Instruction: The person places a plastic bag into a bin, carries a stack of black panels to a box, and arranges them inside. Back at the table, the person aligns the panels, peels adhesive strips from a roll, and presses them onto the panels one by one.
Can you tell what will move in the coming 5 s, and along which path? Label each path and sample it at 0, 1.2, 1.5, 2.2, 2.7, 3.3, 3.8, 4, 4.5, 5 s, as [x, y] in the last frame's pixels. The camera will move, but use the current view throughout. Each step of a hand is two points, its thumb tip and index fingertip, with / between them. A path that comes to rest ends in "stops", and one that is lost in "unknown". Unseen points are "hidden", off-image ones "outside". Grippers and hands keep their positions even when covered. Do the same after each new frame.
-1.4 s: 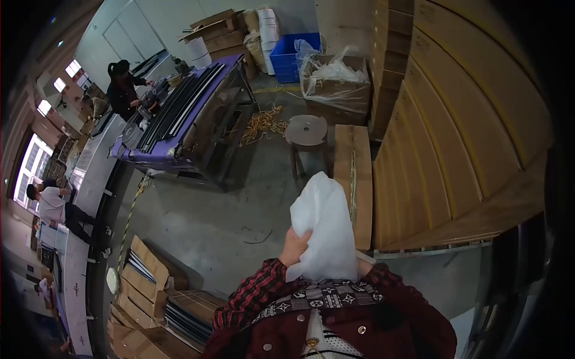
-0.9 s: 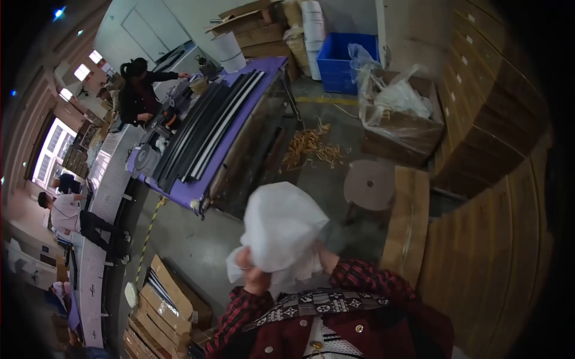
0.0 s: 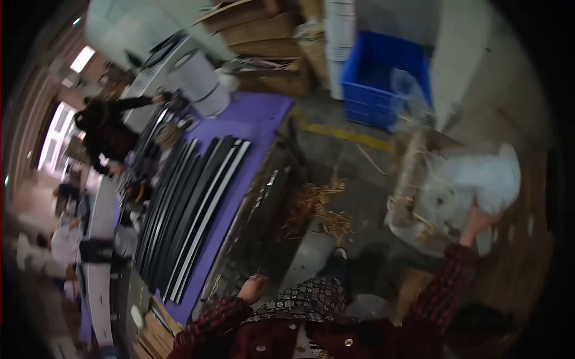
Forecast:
white plastic bag: [481, 182] [446, 190] stops
stack of black panels: [199, 215] [212, 215] [211, 219] [217, 224] [218, 229] [203, 319] outside outside hidden hidden
left hand: [265, 287]/[267, 280] [175, 223]/[172, 221] [175, 219]/[174, 220] [181, 224]/[184, 228] [186, 228]/[199, 229] [182, 334]/[183, 319] outside outside unknown
right hand: [478, 196]/[500, 198] [214, 230]/[217, 226] [201, 228]/[206, 228] [205, 234]/[210, 236] [206, 229]/[207, 230] [178, 325]/[185, 322] outside outside unknown

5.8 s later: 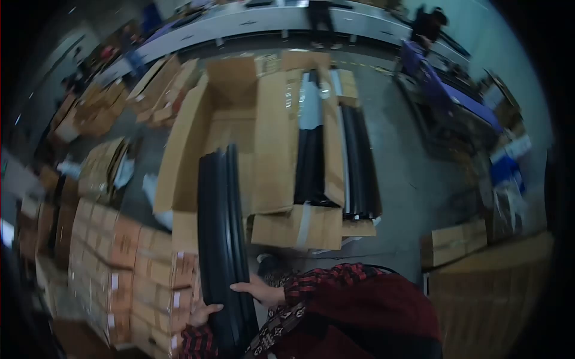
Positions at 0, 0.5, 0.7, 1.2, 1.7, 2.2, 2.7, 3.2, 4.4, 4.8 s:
stack of black panels: [225, 265] [214, 170] [221, 156] [235, 152] [232, 165] [232, 161] [232, 161] [232, 161] hidden hidden
left hand: [221, 307]/[219, 286] [205, 170]/[210, 166] [215, 151]/[220, 150] [229, 144]/[231, 144] [226, 181]/[225, 179] [217, 197]/[220, 194] [324, 257]/[326, 255] [387, 247]/[385, 241] [461, 129]/[457, 127] [465, 105]/[463, 103]
right hand: [232, 287]/[228, 274] [221, 155]/[221, 158] [228, 138]/[229, 141] [236, 139]/[247, 134] [235, 165]/[237, 159] [238, 203]/[239, 197] [374, 280]/[376, 275] [443, 277]/[444, 274] [489, 134]/[489, 132] [494, 145]/[494, 146]

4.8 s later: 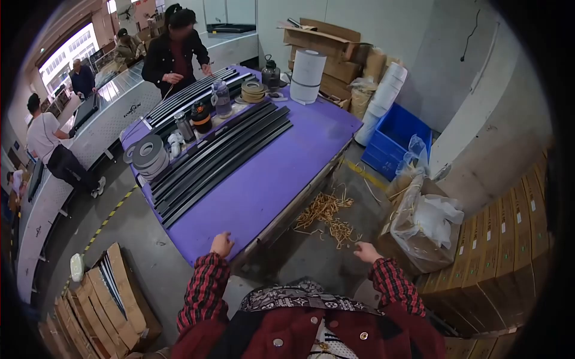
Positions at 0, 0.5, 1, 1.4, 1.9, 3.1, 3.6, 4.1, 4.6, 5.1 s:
long black panel: [228, 171] [230, 165] [265, 162] [284, 153] stops
long black panel: hidden [232, 172] [232, 172] [237, 165] [242, 158] [280, 153] stops
long black panel: hidden hidden [234, 185] [234, 185] [234, 185] [233, 159] [268, 161] [274, 151] stops
long black panel: hidden hidden hidden hidden hidden [236, 119] [236, 119] [240, 125] [254, 130] [263, 129]
long black panel: hidden hidden hidden hidden hidden hidden hidden [241, 109] [241, 109] [238, 137]
left hand: [233, 243]/[229, 234] [215, 184]/[210, 178] [256, 181]/[249, 177] [220, 170]/[211, 162] [223, 171]/[214, 163] [217, 155]/[208, 150] [250, 167]/[245, 163] [219, 161]/[211, 154] [237, 166]/[232, 161] [220, 159]/[212, 156]
right hand: [355, 254]/[355, 246] [273, 154]/[266, 144] [289, 151]/[280, 145] [256, 142]/[251, 133] [259, 141]/[253, 131] [251, 130]/[246, 121] [277, 142]/[272, 138] [256, 134]/[252, 125] [273, 137]/[270, 133] [261, 147]/[261, 145]

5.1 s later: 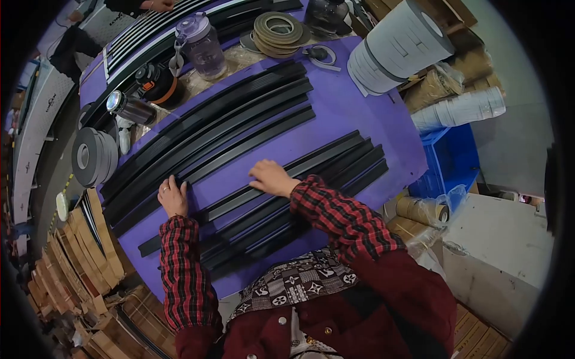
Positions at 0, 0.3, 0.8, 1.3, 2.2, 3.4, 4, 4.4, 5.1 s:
long black panel: [211, 165] [229, 172] [256, 205] stops
long black panel: [206, 153] [206, 153] [206, 153] [219, 163] [246, 193] stops
long black panel: hidden [195, 138] [195, 138] [195, 138] [231, 146] [237, 182] stops
long black panel: hidden hidden hidden hidden [200, 119] [213, 146] [223, 154] stops
long black panel: hidden hidden hidden hidden hidden [196, 121] [207, 124] [213, 140] [213, 138]
long black panel: hidden hidden hidden hidden hidden [195, 116] [195, 116] [195, 116] [221, 138]
left hand: [183, 183]/[171, 176] [199, 190]/[193, 184] [201, 175]/[191, 168] [184, 188]/[173, 172] [200, 178]/[191, 164] [177, 158]/[170, 159] [170, 161]/[161, 149] [171, 150]/[163, 145] [180, 149]/[170, 142]
right hand: [252, 184]/[254, 176] [270, 180]/[273, 171] [256, 155]/[248, 141] [247, 149]/[241, 131] [265, 137]/[262, 122] [234, 119]/[237, 113] [242, 104]/[240, 91] [248, 112]/[250, 103] [249, 102]/[247, 95]

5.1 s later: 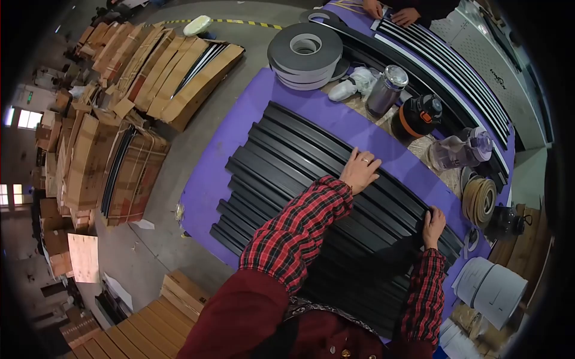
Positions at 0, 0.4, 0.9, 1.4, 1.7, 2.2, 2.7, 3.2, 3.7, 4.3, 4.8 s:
long black panel: [319, 273] [319, 273] [319, 273] [319, 273] [319, 273] [319, 273] [319, 250] [314, 248] [322, 272] stops
long black panel: [336, 236] [336, 236] [336, 236] [336, 236] [336, 236] [334, 235] [339, 223] stops
long black panel: [342, 223] [342, 213] [352, 223] [346, 226] [348, 211] stops
long black panel: [349, 211] [349, 211] [349, 211] [349, 211] [355, 214] [370, 209] stops
long black panel: [368, 178] [383, 165] stops
left hand: [376, 175]/[379, 162] [246, 160]/[238, 145] [244, 157]/[244, 142] [239, 153]/[234, 146] [236, 147]/[232, 141] [235, 153]/[234, 146] [238, 174]/[241, 168] [238, 178]/[245, 168] [238, 155]/[234, 149] [247, 142]/[247, 131] [257, 118]/[258, 107]
right hand: [428, 213]/[432, 207] [437, 294]/[440, 295] [434, 292]/[443, 288] [438, 292]/[441, 290] [435, 282]/[440, 282] [434, 290]/[439, 291] [424, 289]/[428, 293] [415, 291]/[418, 292] [410, 312]/[416, 315] [403, 322]/[409, 324] [400, 322]/[406, 323]

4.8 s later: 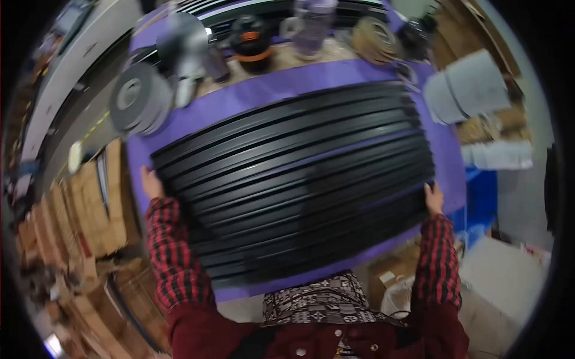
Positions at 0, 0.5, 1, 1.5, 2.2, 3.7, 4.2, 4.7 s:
thin black adhesive strip: hidden hidden [442, 228] [439, 210] [437, 208] [454, 281] [429, 314] [439, 316]
left hand: [151, 171]/[146, 163] [197, 126]/[190, 117] [268, 104]/[260, 93] [366, 235]/[368, 218] [363, 236]/[364, 219] [436, 281]/[447, 267] [414, 306]/[417, 301] [417, 312]/[420, 307]
right hand: [425, 184]/[431, 181] [423, 186]/[434, 181] [438, 236]/[444, 232] [439, 211]/[440, 205] [438, 207]/[435, 210] [456, 299]/[457, 291] [450, 324]/[453, 319] [470, 312]/[471, 309]

